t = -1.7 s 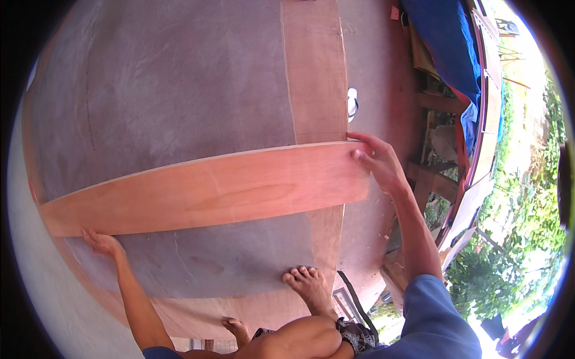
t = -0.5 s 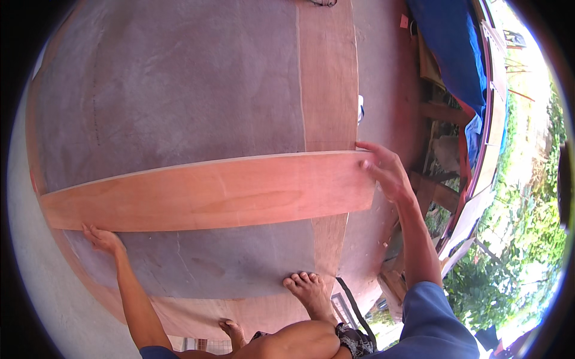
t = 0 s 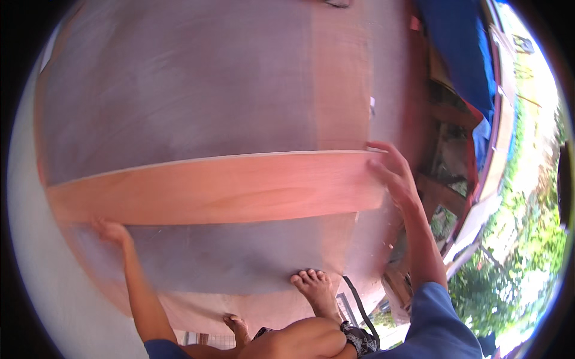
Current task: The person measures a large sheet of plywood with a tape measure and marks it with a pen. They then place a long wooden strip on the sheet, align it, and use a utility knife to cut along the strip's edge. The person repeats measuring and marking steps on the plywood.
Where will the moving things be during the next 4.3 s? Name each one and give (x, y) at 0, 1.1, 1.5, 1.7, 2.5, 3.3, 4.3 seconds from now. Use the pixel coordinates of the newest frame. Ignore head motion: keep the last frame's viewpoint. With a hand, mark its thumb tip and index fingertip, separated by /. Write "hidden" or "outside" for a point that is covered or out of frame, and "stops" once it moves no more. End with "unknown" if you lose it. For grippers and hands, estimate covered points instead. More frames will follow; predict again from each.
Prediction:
long wooden strip: (225, 189) (157, 192) (155, 191) (155, 192) (155, 190) (204, 189) (184, 197)
left hand: (102, 216)/(92, 213) (79, 168)/(80, 199) (90, 171)/(94, 203) (94, 171)/(91, 205) (97, 170)/(91, 198) (99, 164)/(93, 184) (99, 183)/(81, 200)
right hand: (370, 160)/(370, 145) (365, 147)/(371, 140) (370, 148)/(376, 140) (371, 149)/(376, 141) (371, 147)/(376, 140) (366, 153)/(375, 146) (369, 157)/(377, 143)

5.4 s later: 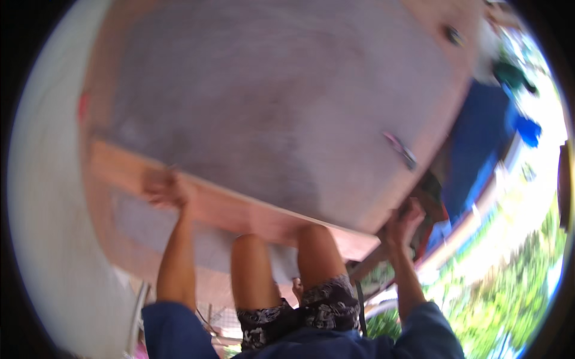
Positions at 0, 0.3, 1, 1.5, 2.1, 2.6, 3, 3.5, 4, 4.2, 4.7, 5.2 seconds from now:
utility knife: (402, 151) (402, 142) (154, 146) (129, 136) (127, 137) (131, 134) (159, 155) (204, 175) (281, 204) (290, 205) (360, 230) (355, 219)
left hand: (172, 167)/(146, 182) (187, 161)/(152, 175) (138, 149)/(121, 165) (142, 149)/(120, 164) (144, 149)/(121, 164) unknown
right hand: (394, 213)/(412, 200) (403, 155)/(412, 136) (164, 151)/(169, 143) (136, 142)/(143, 133) (136, 151)/(143, 135) (142, 155)/(144, 135) (176, 161)/(177, 155) (226, 182)/(227, 179) (300, 213)/(299, 206) (309, 214)/(308, 208) (369, 236)/(370, 232) (366, 225)/(370, 216)

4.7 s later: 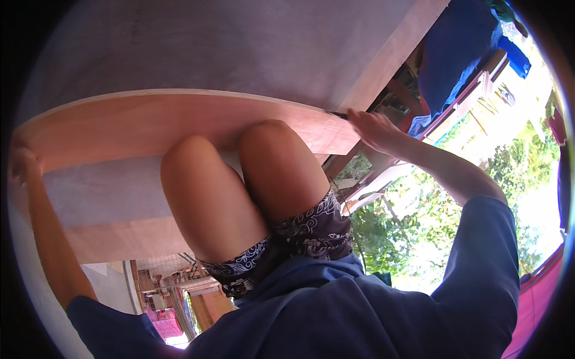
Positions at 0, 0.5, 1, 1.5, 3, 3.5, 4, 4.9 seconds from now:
utility knife: (341, 116) (347, 93) hidden hidden (316, 105) (344, 114) (439, 141) hidden
right hand: (353, 124)/(353, 118) (355, 106)/(358, 92) unknown

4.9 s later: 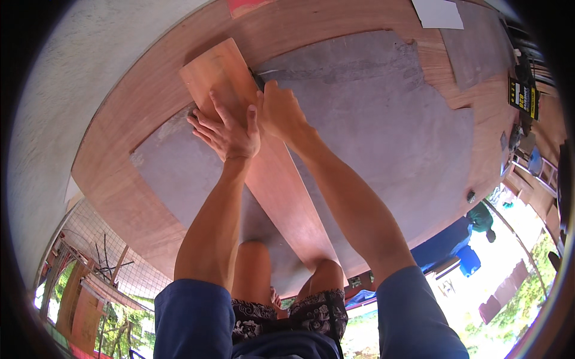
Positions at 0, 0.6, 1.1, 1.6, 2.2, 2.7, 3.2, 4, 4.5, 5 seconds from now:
utility knife: (261, 84) (292, 151) (312, 196) (338, 257) (347, 245) (357, 230) (265, 86) (271, 110) (346, 224) (364, 238)
left hand: (256, 105)/(210, 92) (250, 98)/(204, 86) (243, 83)/(195, 73) unknown
right hand: (256, 97)/(271, 97) (254, 116)/(258, 104) (314, 206)/(316, 202) (339, 261)/(342, 260) (357, 296)/(360, 294) (349, 232)/(354, 231) (262, 97)/(273, 97) (274, 141)/(275, 126) (339, 234)/(343, 224) (352, 245)/(363, 232)

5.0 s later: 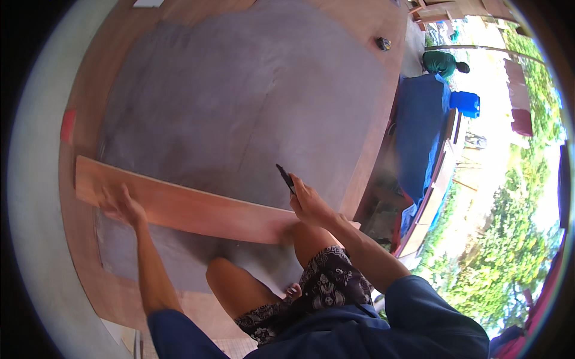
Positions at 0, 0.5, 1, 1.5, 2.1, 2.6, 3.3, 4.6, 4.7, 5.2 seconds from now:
long wooden strip: (205, 214) (205, 214) (205, 214) (205, 214) (205, 214) (205, 214) (205, 214) (246, 149) (245, 151) (266, 156)
utility knife: (287, 179) (324, 117) (338, 122) stops
gray sheet piece: (184, 256) (184, 256) (184, 256) (184, 256) (184, 256) (184, 256) (184, 256) (257, 272) (261, 275) (336, 318)
left hand: (127, 187)/(108, 189) (174, 236)/(153, 234) (176, 238)/(152, 236) (162, 233)/(141, 232) (147, 223)/(124, 224) (119, 294)/(98, 297) (284, 274)/(269, 290) (287, 315)/(288, 314) (289, 322)/(291, 320) (367, 355)/(365, 355)
right hand: (294, 194)/(291, 173) (323, 130)/(335, 111) (341, 186)/(362, 174) (336, 185)/(355, 173) (336, 185)/(352, 171) (334, 193)/(349, 176) (319, 240)/(316, 217) (350, 168)/(348, 146) (349, 168)/(347, 148) (300, 248)/(293, 251)

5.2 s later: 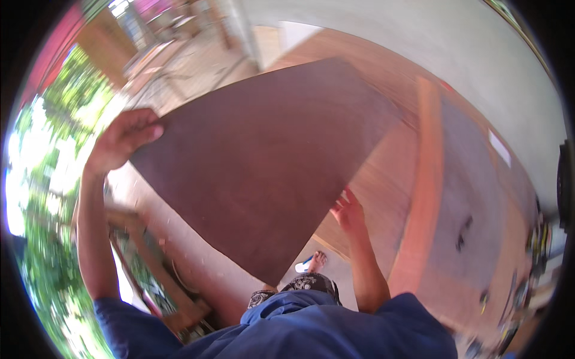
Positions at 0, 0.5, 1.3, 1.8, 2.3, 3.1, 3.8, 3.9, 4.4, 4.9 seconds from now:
long wooden strip: (427, 175) (427, 175) (427, 175) (427, 175) (427, 175) (427, 175) (427, 175) (427, 175) (425, 193) (395, 174)
gray sheet piece: (274, 157) (156, 218) outside outside outside outside (128, 356) (128, 356) hidden hidden
left hand: (163, 128)/(159, 132) (151, 330)/(140, 324) outside outside outside outside (202, 357)/(201, 358) (196, 345)/(193, 346) (203, 289)/(200, 287) (323, 241)/(317, 236)
right hand: (352, 187)/(339, 186) (228, 133)/(234, 120) (136, 355)/(127, 349) (172, 352)/(163, 347) (188, 348)/(186, 344) (187, 345)/(187, 342) (327, 277)/(332, 278) (342, 297)/(346, 296) (384, 279)/(425, 266) (326, 250)/(367, 241)

